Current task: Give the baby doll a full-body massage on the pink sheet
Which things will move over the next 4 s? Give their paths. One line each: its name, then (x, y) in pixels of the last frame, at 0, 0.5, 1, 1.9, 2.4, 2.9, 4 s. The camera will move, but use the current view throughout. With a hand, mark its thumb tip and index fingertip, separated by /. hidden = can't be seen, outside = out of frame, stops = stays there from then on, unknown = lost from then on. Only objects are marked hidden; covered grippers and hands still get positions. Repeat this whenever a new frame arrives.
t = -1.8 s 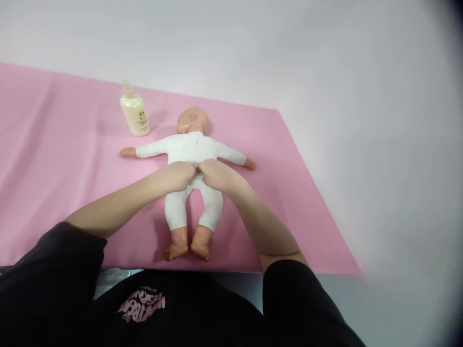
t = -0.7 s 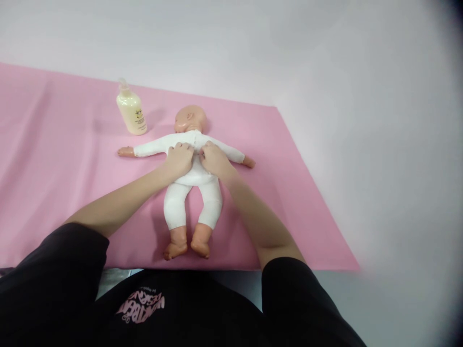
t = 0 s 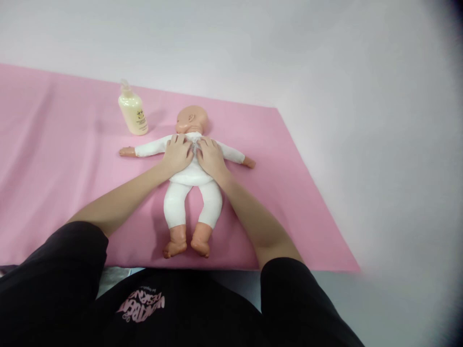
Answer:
right hand: (199, 149)/(196, 143) (195, 173)/(192, 173) (209, 164)/(202, 168) (206, 147)/(203, 140) (199, 165)/(198, 164) (200, 161)/(196, 163) (200, 149)/(195, 145)

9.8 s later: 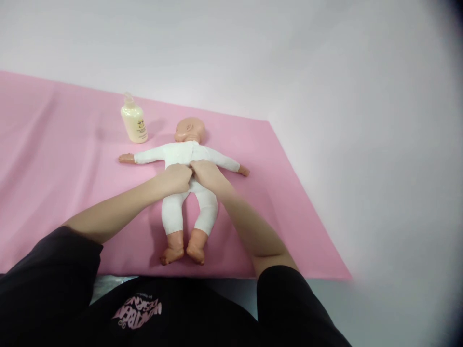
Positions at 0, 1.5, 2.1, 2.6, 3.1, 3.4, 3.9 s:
right hand: (195, 169)/(188, 171) (196, 159)/(190, 157) (197, 159)/(191, 158) (197, 160)/(191, 154) (198, 160)/(193, 147) stops

